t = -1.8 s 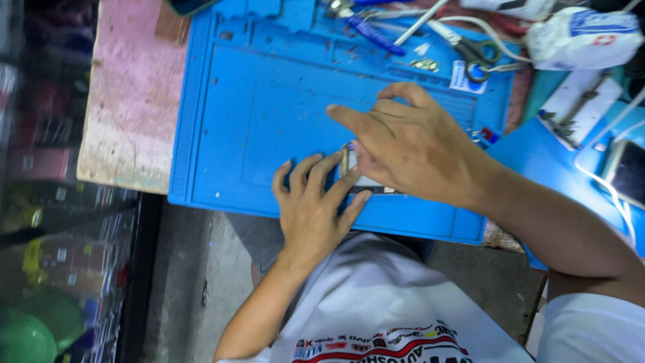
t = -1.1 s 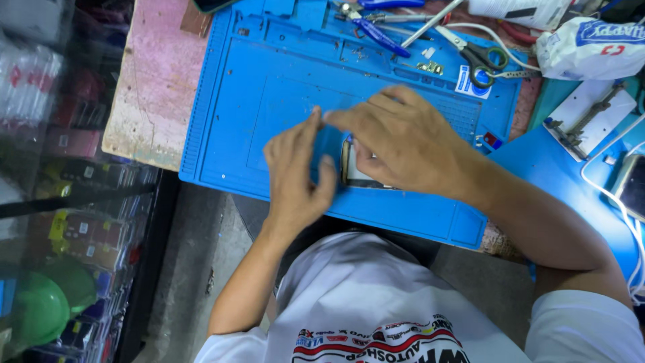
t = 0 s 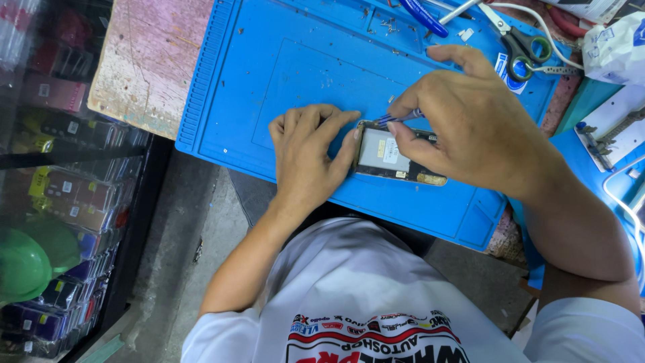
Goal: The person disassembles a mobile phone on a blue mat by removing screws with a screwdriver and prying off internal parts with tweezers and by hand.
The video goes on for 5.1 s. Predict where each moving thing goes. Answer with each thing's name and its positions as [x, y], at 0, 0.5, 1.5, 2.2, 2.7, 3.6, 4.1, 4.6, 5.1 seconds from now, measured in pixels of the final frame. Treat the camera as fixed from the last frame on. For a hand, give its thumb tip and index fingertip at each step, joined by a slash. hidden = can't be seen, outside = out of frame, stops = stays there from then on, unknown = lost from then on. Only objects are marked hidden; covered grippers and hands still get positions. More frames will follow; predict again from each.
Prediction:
blue precision screwdriver: [401, 116] [438, 111] [421, 120] [410, 131] [411, 130] [413, 129] [451, 117] [454, 123] [455, 123]
opened black mobile phone: [400, 154] [406, 148] [410, 150] [407, 160] [409, 170] [404, 153] [408, 151] stops
left hand: [357, 135]/[356, 115] [360, 120]/[352, 115] [373, 140]/[370, 131] [389, 135]/[387, 126] [382, 57]/[391, 25] [389, 129]/[383, 123] [393, 113]/[385, 108] [390, 31]/[391, 21] [384, 146]/[379, 137]
right hand: [393, 132]/[408, 117] [419, 124]/[437, 110] [414, 134]/[427, 119] [404, 118]/[410, 93] [415, 140]/[419, 107] [426, 144]/[432, 133] [442, 127]/[458, 112] [447, 134]/[459, 122] [446, 134]/[459, 119]

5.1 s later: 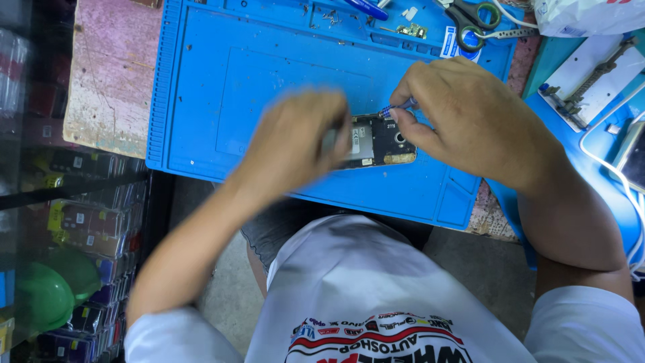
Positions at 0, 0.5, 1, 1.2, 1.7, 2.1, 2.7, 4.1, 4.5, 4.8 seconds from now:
blue precision screwdriver: [401, 106] [400, 101] [396, 108] [388, 110] [365, 114] [377, 111] hidden [409, 56] [388, 114] [392, 113]
opened black mobile phone: [367, 141] [367, 141] [367, 141] [367, 141] [365, 144] [357, 141] [356, 138] stops
left hand: [343, 138]/[335, 131] [304, 159]/[302, 149] [275, 181]/[284, 176] [312, 250]/[316, 244] [383, 120]/[375, 102] [326, 119]/[323, 104] [349, 127]/[348, 111] [330, 109]/[322, 26] [327, 169]/[298, 92] [327, 167]/[300, 92]
right hand: [396, 118]/[405, 101] [395, 114]/[402, 93] [389, 117]/[396, 101] [380, 110]/[383, 94] [373, 112]/[356, 72] [374, 101]/[375, 67] [372, 119]/[364, 91] [400, 54]/[419, 50] [376, 122]/[391, 111] [377, 118]/[395, 107]

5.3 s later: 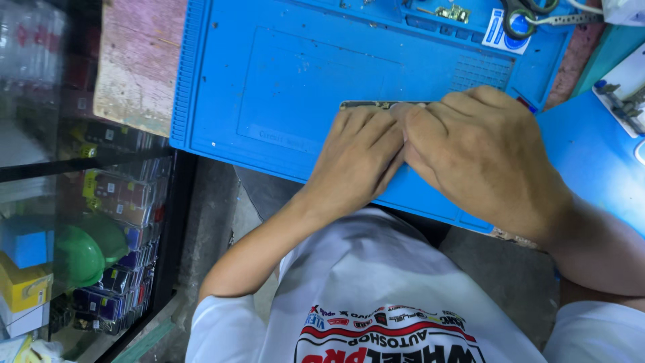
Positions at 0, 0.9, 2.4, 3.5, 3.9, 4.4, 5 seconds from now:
blue precision screwdriver: hidden hidden [417, 127] [505, 59] [494, 57] [356, 116] [401, 87]
opened black mobile phone: [388, 107] [360, 106] [394, 136] [427, 131] [399, 136] [364, 133] [382, 128]
left hand: [403, 156]/[406, 124] [404, 143]/[400, 130] [382, 130]/[391, 110] [409, 122]/[403, 114] [330, 32]/outside [338, 160]/[314, 111] [340, 167]/[319, 101]
right hand: [406, 141]/[406, 116] [408, 139]/[412, 120] [412, 142]/[403, 105] [502, 66]/[506, 41] [479, 63]/[499, 39] [346, 121]/[360, 105] [392, 93]/[408, 82]

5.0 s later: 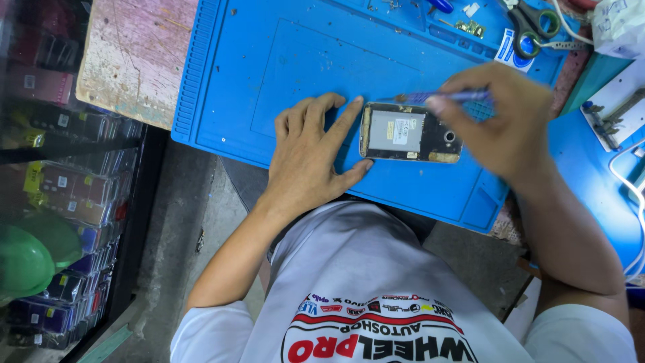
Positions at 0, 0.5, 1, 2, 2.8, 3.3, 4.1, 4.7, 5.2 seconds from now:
blue precision screwdriver: [443, 98] [437, 130] [403, 130] [381, 159] [390, 150] [396, 145] [418, 150] [481, 128] [475, 139]
opened black mobile phone: [411, 134] [415, 135] [406, 132] [410, 127] [417, 109] [423, 113] [425, 123] [451, 134] [451, 131]
left hand: [367, 168]/[358, 101] [373, 164]/[366, 106] [360, 161]/[365, 130] [352, 159]/[367, 132] [393, 158]/[404, 106] [373, 158]/[394, 91] [374, 149]/[382, 140] [388, 145]/[382, 141] [395, 138]/[387, 120]
right hand: [434, 102]/[451, 94] [440, 144]/[453, 113] [384, 147]/[404, 106] [385, 173]/[393, 161] [396, 164]/[386, 123] [404, 156]/[392, 126] [423, 157]/[427, 146] [477, 135]/[493, 123] [466, 143]/[488, 133]

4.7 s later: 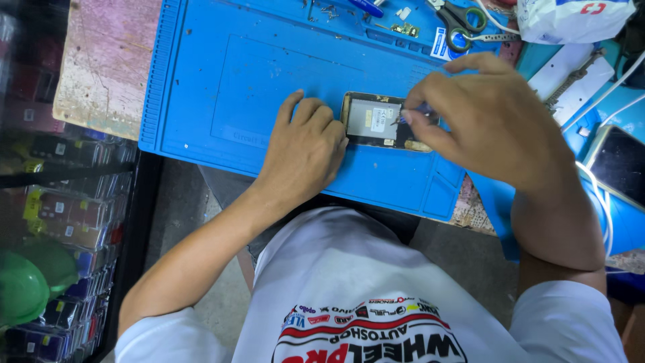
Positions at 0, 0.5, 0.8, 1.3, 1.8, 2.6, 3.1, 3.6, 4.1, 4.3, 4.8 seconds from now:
blue precision screwdriver: [413, 114] [413, 126] [439, 114] [418, 136] [403, 135] [398, 139] [396, 139] [415, 145] [408, 142] [407, 137] [437, 108]
opened black mobile phone: [390, 123] [388, 119] [398, 129] [393, 124] [384, 122] [387, 116] [354, 111] [402, 128] [397, 125] [390, 119] [389, 109]
left hand: [343, 142]/[337, 139] [348, 134]/[338, 118] unknown
right hand: [410, 121]/[422, 108] [406, 131]/[424, 119] [417, 122]/[444, 105] [410, 147]/[427, 134] [399, 147]/[418, 140] [399, 154]/[414, 141] [396, 136]/[390, 111] [422, 139]/[423, 120] [414, 148]/[403, 120] [410, 142]/[398, 116] [406, 149]/[413, 138]

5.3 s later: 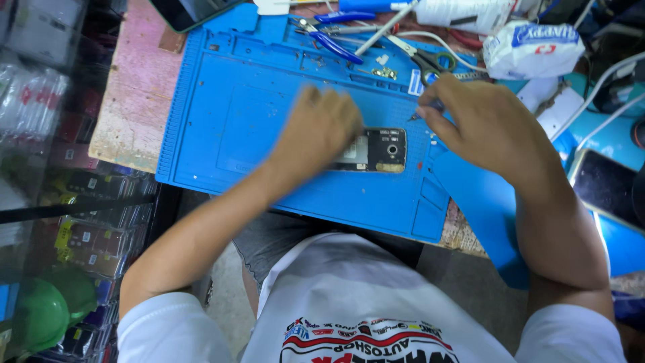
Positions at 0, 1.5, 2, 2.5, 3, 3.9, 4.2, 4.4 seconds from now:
blue precision screwdriver: [427, 109] [408, 122] [402, 123] [396, 123] [389, 124] [396, 124] stops
opened black mobile phone: [367, 150] [359, 152] [348, 143] [321, 147] [319, 145] [357, 153] [354, 161] [352, 160]
left hand: [356, 126]/[352, 122] [353, 181]/[354, 127] [393, 157]/[390, 110] [404, 143]/[404, 115] [400, 134]/[401, 118] [355, 148]/[348, 141] [377, 139]/[372, 129] [373, 136]/[373, 129]
right hand: [422, 112]/[430, 99] [392, 122]/[411, 115] [391, 119]/[398, 104] [396, 114]/[387, 96] [393, 118]/[385, 91] [398, 122]/[393, 86] [397, 132]/[399, 115] [404, 132]/[414, 123]

